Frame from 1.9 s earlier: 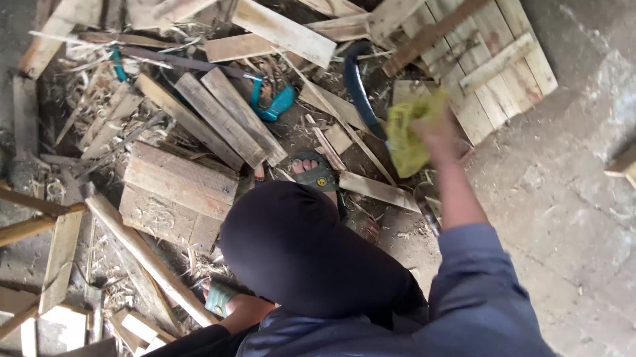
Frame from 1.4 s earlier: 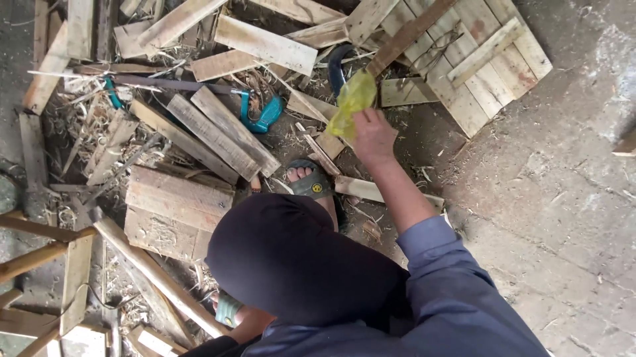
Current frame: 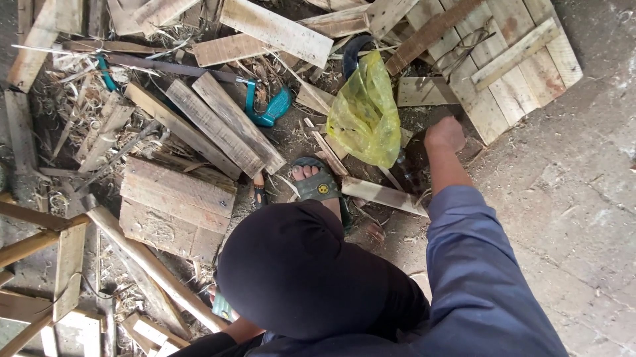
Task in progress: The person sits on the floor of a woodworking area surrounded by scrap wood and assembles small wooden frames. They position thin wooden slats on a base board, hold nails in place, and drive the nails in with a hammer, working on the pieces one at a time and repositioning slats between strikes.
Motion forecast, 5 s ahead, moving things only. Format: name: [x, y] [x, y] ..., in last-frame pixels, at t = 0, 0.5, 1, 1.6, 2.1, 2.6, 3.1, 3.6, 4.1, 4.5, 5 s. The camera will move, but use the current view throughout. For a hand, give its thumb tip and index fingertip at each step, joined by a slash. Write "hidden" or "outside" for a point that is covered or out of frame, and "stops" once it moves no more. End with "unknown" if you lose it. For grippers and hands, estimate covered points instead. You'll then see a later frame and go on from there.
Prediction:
pale thin wooden slat: hidden hidden outside outside [105, 323] [150, 254] [159, 245] stops
small metal nail: hidden hidden [346, 114] [135, 287] [150, 280] [164, 251] [81, 347] outside outside outside outside
right hand: [437, 130]/[445, 130] [447, 128]/[453, 125] [370, 107]/[365, 110] [139, 282]/[133, 281] [150, 274]/[146, 274] [166, 248]/[159, 245] [76, 341]/[78, 345] [53, 356]/[53, 355] outside outside outside

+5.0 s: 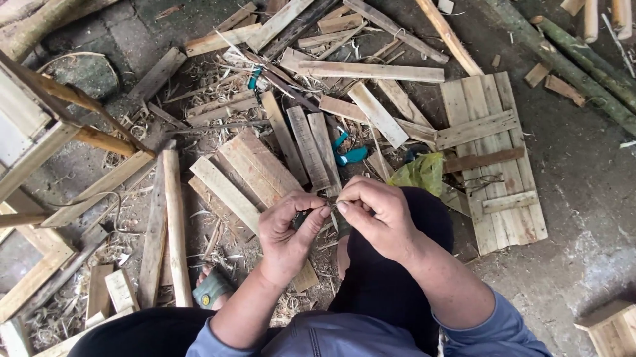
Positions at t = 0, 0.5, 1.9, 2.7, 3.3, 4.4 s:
small metal nail: [332, 203] [344, 190] hidden hidden hidden hidden
thin-framed eyeglasses: [482, 182] [482, 182] [482, 182] [482, 182] [469, 187] [273, 220]
left hand: [328, 209]/[326, 209] [323, 200]/[325, 205] [271, 194]/[277, 191] [307, 252]/[309, 243] [300, 244]/[300, 241] [288, 260]/[267, 203]
right hand: [338, 201]/[338, 211] [351, 191]/[339, 188] [414, 157]/[417, 140] [478, 196]/[479, 193] [487, 185]/[476, 190] [316, 199]/[334, 200]

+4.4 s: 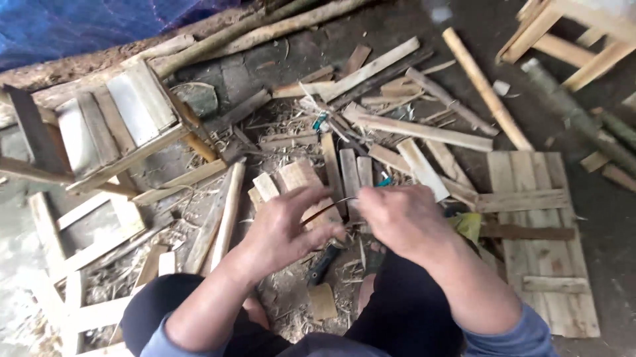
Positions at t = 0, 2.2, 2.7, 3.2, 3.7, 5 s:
pale thin wooden slat: [269, 191] [269, 191] [269, 191] [269, 191] [277, 204] [301, 202]
left hand: [338, 229]/[330, 192] [153, 137]/[161, 142] unknown

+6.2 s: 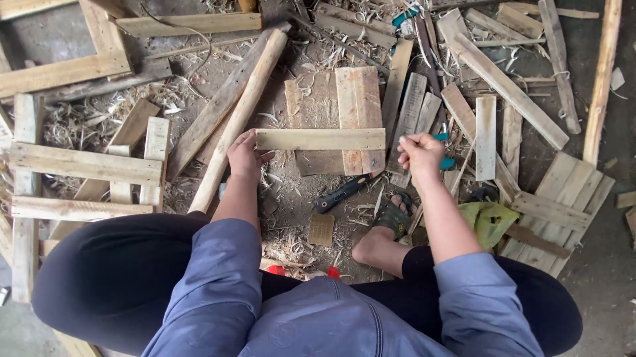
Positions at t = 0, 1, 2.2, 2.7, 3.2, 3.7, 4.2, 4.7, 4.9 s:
small metal nail: [401, 140] [392, 137] [392, 139] [395, 136] [389, 134] stops
left hand: [252, 133]/[254, 129] [256, 131]/[255, 129] [238, 122]/[235, 117] [377, 136]/[376, 136] [382, 139]/[381, 137] stops
right hand: [404, 139]/[405, 140] [394, 138]/[393, 138] [394, 138]/[397, 139] [398, 138]/[400, 137] [396, 138]/[397, 137] [396, 138]/[398, 137] [392, 136]/[394, 137] stops

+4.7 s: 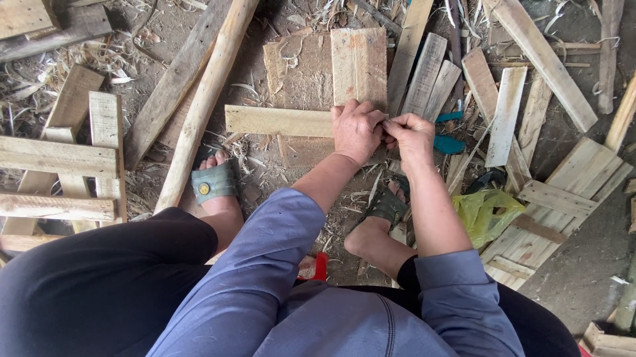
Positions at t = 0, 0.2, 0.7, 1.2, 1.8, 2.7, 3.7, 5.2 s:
pale thin wooden slat: [302, 123] [302, 123] [302, 124] [300, 129] [311, 137] [308, 132] [308, 128] [308, 123]
claw hammer with orange and black handle: hidden hidden hidden hidden [351, 187] [465, 203] [422, 190] [416, 185]
right hand: [385, 120]/[390, 123] [385, 121]/[390, 123] [387, 121]/[390, 123] [389, 122]/[395, 121] [352, 177]/[357, 182] [436, 241]/[434, 228] [408, 212]/[411, 211] [405, 202]/[400, 219]

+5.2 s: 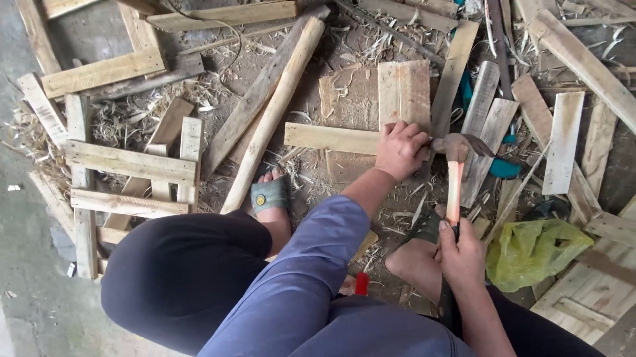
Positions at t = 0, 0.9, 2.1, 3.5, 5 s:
pale thin wooden slat: [356, 141] [351, 142] [344, 141] [341, 141] [347, 134]
claw hammer with orange and black handle: [453, 203] [454, 197] [446, 197] [441, 195] [438, 194]
left hand: [424, 148]/[422, 145] [402, 155]/[400, 145] [397, 144]/[396, 145] [400, 149]/[401, 144] [398, 139]/[398, 142]
right hand: [446, 220]/[441, 236] [443, 223]/[445, 225] [437, 223]/[443, 220] [433, 224]/[440, 221] [432, 220]/[439, 214]

